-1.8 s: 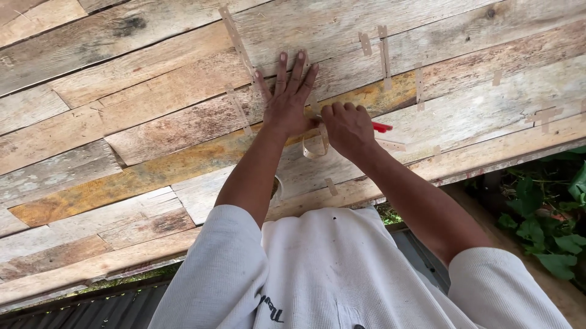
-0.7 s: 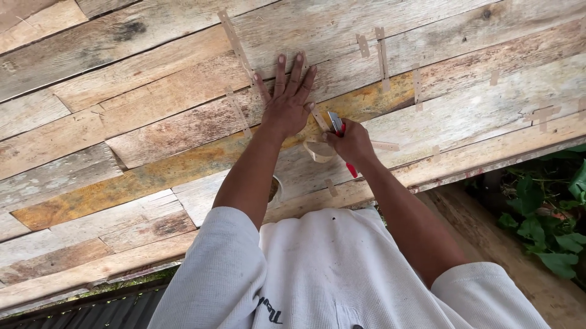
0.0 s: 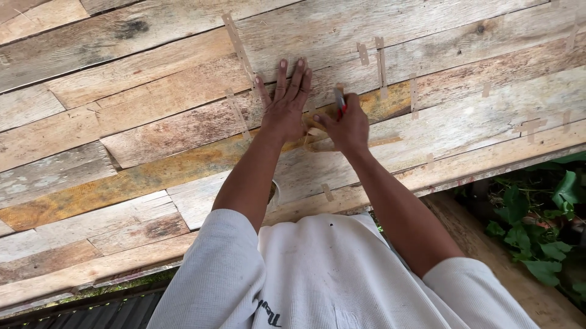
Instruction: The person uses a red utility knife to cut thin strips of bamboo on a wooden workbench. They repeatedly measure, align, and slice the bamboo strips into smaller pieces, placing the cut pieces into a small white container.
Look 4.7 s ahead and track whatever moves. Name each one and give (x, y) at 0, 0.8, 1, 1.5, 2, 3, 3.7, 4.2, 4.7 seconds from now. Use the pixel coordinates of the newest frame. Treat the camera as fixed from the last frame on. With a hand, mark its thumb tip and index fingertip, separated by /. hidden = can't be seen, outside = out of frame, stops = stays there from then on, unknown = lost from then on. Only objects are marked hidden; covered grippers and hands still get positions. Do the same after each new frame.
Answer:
red utility knife: (343, 110) (332, 95) (329, 95) (331, 103) (344, 124) (346, 154) (308, 229) (293, 229) (272, 214)
thin tan tape-like strip: (320, 143) (313, 123) (314, 124) (317, 129) (331, 137) (334, 152) (297, 230) (278, 222) (257, 218)
small white container with brown contents: (274, 194) (274, 194) (274, 194) (274, 194) (274, 194) (274, 194) (274, 194) (256, 190) (246, 216)
left hand: (312, 123)/(310, 70) (309, 116)/(308, 69) (311, 130)/(307, 71) (311, 129)/(308, 71) (310, 122)/(289, 73) (302, 132)/(292, 106) (297, 226)/(295, 217) (238, 216)/(230, 207) (243, 227)/(219, 210)
right hand: (315, 118)/(340, 109) (309, 109)/(335, 90) (308, 108)/(332, 92) (310, 115)/(331, 97) (323, 119)/(343, 105) (329, 147)/(334, 130) (290, 216)/(294, 210) (274, 223)/(278, 216) (259, 222)/(268, 209)

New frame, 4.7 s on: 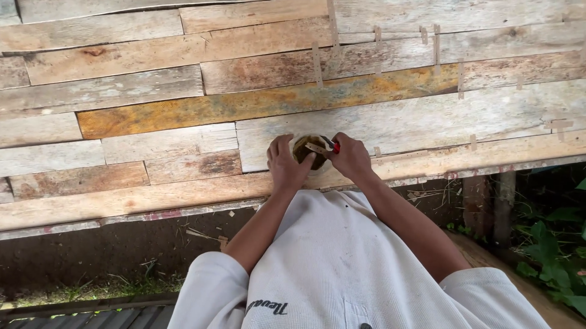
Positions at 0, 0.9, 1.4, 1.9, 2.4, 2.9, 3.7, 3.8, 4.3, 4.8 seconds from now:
red utility knife: (338, 150) (338, 147) (392, 153) (381, 135) (374, 130) (370, 132) (375, 129) (377, 121) (379, 147) (380, 110)
thin tan tape-like strip: (322, 153) (323, 150) (377, 149) (368, 131) (361, 135) (359, 136) (363, 135) (366, 134) (364, 139) (366, 129)
left hand: (311, 154)/(292, 137) (318, 145)/(298, 132) (338, 119)/(336, 98) (355, 103)/(366, 86) (354, 111)/(369, 97) (355, 119)/(370, 104) (355, 121)/(370, 105) (355, 122)/(370, 105) (354, 124)/(371, 107) (347, 135)/(365, 115)
right hand: (325, 154)/(333, 147) (333, 152)/(338, 147) (379, 138)/(380, 141) (371, 119)/(372, 126) (367, 113)/(367, 121) (363, 116)/(363, 122) (363, 117)/(365, 122) (366, 118)/(370, 122) (366, 136)/(366, 139) (361, 110)/(378, 107)

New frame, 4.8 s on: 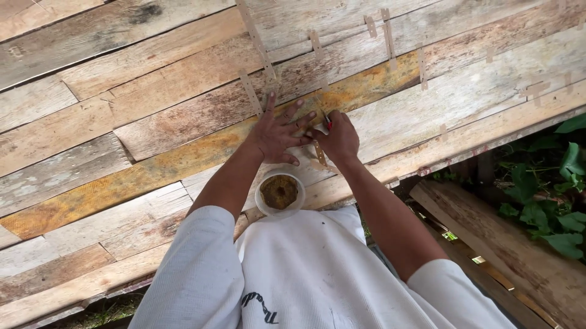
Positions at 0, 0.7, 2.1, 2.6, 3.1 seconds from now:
red utility knife: (331, 130) (330, 118) (357, 131) (338, 165) (346, 166)
left hand: (301, 165)/(316, 137) (298, 163)/(316, 134) (298, 163)/(315, 141) (289, 146)/(307, 128) (282, 144)/(306, 126)
right hand: (310, 135)/(328, 125) (307, 117)/(323, 117) (329, 130)/(330, 129) (318, 155)/(326, 153) (329, 164)/(331, 156)

